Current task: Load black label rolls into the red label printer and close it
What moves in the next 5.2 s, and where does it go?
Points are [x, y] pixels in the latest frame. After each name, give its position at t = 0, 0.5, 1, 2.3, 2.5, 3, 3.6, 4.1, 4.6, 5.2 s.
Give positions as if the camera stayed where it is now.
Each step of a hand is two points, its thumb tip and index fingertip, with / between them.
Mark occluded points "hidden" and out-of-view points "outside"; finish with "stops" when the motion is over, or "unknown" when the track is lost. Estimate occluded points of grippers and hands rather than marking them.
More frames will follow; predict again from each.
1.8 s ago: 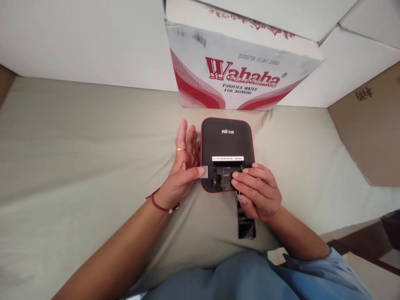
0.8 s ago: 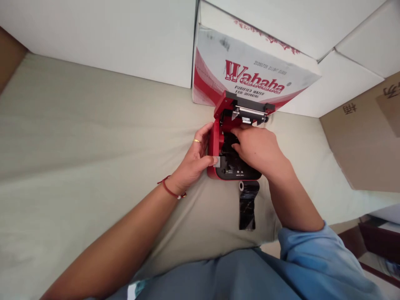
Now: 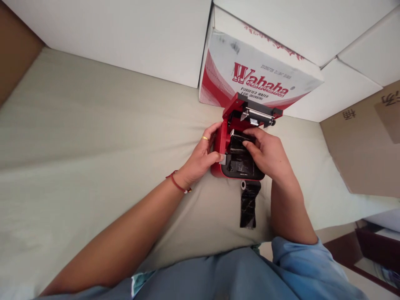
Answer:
black label roll with white core: [241, 140] [282, 155] [273, 173] [263, 187] stops
black label roll with white core: [251, 191] [251, 191] [251, 191] [238, 138] [236, 139] [238, 143] stops
left hand: [226, 158]/[223, 124] [225, 157]/[224, 124] [225, 159]/[223, 124] [223, 158]/[223, 124] [223, 158]/[223, 124] [222, 157]/[223, 125] [233, 179]/[247, 177] [232, 179]/[248, 179] [228, 181]/[245, 179] [214, 138]/[213, 117]
right hand: [246, 143]/[241, 134] [285, 157]/[277, 148] [278, 176]/[275, 171] [246, 140]/[242, 137] [242, 140]/[240, 138] [243, 156]/[237, 150] [258, 184]/[251, 173] [293, 108]/[267, 101] [269, 154]/[253, 145] [264, 157]/[250, 148]

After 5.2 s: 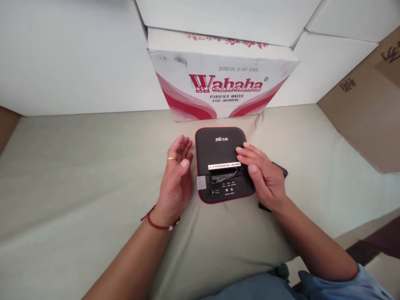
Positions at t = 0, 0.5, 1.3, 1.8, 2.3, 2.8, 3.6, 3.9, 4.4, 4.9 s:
black label roll with white core: [281, 172] [281, 172] [281, 172] [281, 172] [281, 172] [281, 172] [271, 174] [272, 174] [267, 196] [226, 153]
black label roll with white core: [220, 155] [220, 155] [220, 155] [222, 160] [224, 155] [263, 248] [248, 227] stops
left hand: [188, 159]/[185, 135] [206, 165]/[195, 138] [209, 182]/[188, 135] [208, 183]/[197, 140] [209, 179]/[198, 139] [208, 181]/[199, 139] [207, 182]/[198, 139] [207, 181]/[198, 140] [207, 177]/[199, 139] [209, 176]/[199, 138]
right hand: [251, 167]/[233, 159] [250, 185]/[228, 168] [244, 213]/[227, 198] [233, 154]/[227, 155] [228, 157]/[221, 150] [268, 270]/[251, 244] [273, 170]/[273, 166] [270, 177]/[268, 169] [272, 209]/[252, 192] [228, 153]/[223, 146]

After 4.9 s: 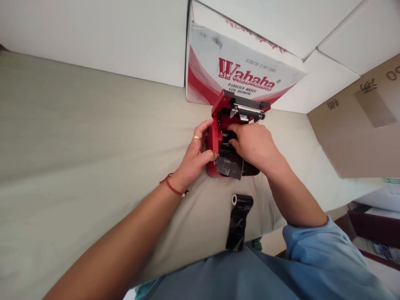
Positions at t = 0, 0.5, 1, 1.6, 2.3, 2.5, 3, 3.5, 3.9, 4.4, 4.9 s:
left hand: [221, 154]/[213, 121] [219, 152]/[213, 119] [219, 151]/[213, 120] [221, 166]/[224, 144] [225, 176]/[241, 173] [225, 176]/[240, 173] [213, 162]/[224, 140] [218, 151]/[225, 143] [219, 157]/[206, 115] [220, 159]/[202, 113] [219, 158]/[212, 118]
right hand: [234, 139]/[229, 133] [230, 138]/[226, 131] [224, 136]/[227, 148] [246, 171]/[235, 164] [277, 101]/[260, 90] [282, 119]/[251, 118] [262, 151]/[243, 146] [260, 154]/[243, 148] [249, 183]/[235, 172] [253, 179]/[242, 170] [247, 143]/[239, 145]

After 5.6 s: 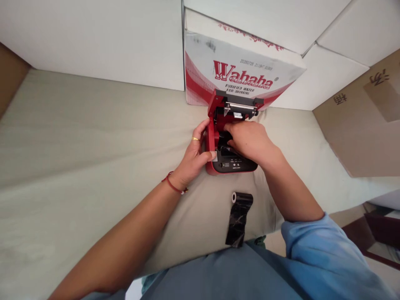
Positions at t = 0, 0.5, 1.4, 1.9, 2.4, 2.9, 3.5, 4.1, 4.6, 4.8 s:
black label roll with white core: [226, 137] [249, 141] [261, 190] stops
black label roll with white core: [242, 201] [242, 201] [241, 204] [250, 161] [228, 137] stops
left hand: [217, 157]/[210, 120] [218, 156]/[210, 120] [216, 157]/[210, 120] [217, 157]/[210, 119] [218, 156]/[211, 120] [218, 154]/[211, 119] [216, 163]/[215, 136] [228, 175]/[242, 174] stops
right hand: [232, 139]/[227, 135] [252, 152]/[247, 139] [245, 203]/[239, 197] [256, 168]/[247, 158] [233, 138]/[231, 134] [228, 137]/[225, 133] [238, 184]/[229, 172] [278, 101]/[264, 87] [266, 137]/[242, 137] [255, 148]/[237, 144]

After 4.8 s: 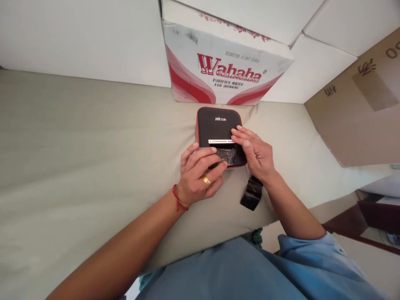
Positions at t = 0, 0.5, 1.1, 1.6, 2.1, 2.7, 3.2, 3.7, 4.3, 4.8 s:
black label roll with white core: [217, 136] [217, 136] [217, 136] [217, 136] [217, 136] [219, 134] [260, 140] [253, 153] [252, 160] [252, 160]
left hand: [219, 173]/[231, 167] [195, 143]/[211, 138] [203, 148]/[187, 110] [204, 154]/[187, 112] [203, 150]/[188, 113] [172, 129]/[178, 120] [177, 131]/[173, 120] [239, 195]/[234, 204] [237, 197]/[239, 200] [231, 196]/[235, 196]
right hand: [244, 143]/[227, 139] [245, 142]/[227, 139] [248, 177]/[230, 167] [242, 173]/[230, 168] [232, 132]/[226, 136] [218, 136]/[217, 131] [254, 146]/[252, 133] [251, 153]/[251, 149] [221, 213]/[216, 187] [231, 178]/[221, 183]

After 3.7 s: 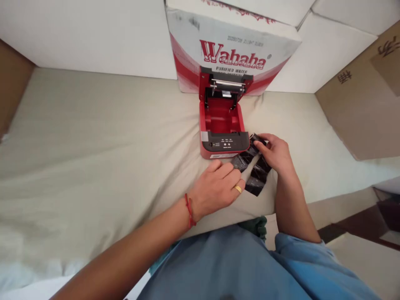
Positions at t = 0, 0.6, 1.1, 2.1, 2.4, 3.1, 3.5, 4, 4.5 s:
black label roll with white core: [261, 172] [261, 172] [261, 172] [261, 172] [261, 172] [274, 171] [232, 118] [218, 118] [219, 128]
left hand: [240, 178]/[235, 188] [239, 184]/[242, 187] [234, 184]/[238, 184] [238, 187]/[236, 181] [238, 185]/[240, 173] [225, 179]/[231, 187] [222, 172]/[229, 179] [223, 175]/[231, 180] [224, 174]/[235, 170]
right hand: [254, 141]/[254, 138] [223, 196]/[219, 173] [232, 163]/[223, 169] [232, 159]/[232, 171] [226, 171]/[227, 171] [274, 176]/[269, 164] [230, 122]/[228, 111] [220, 113]/[218, 114] [227, 144]/[218, 135]

